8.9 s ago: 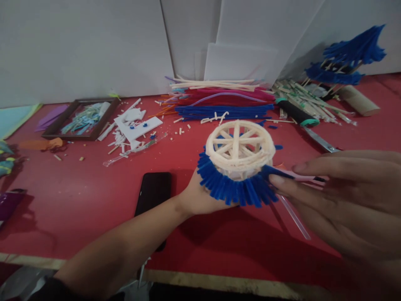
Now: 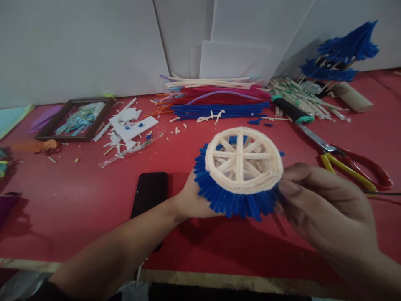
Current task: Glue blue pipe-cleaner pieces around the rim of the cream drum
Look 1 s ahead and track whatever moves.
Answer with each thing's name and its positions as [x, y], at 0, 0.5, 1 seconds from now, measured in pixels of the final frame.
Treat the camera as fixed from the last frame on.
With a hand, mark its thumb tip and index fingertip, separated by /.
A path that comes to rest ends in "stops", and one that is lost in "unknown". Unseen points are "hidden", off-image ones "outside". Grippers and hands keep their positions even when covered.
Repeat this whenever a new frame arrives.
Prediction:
right hand: [276, 182]/[273, 194] [274, 182]/[275, 195] [291, 159]/[286, 165]

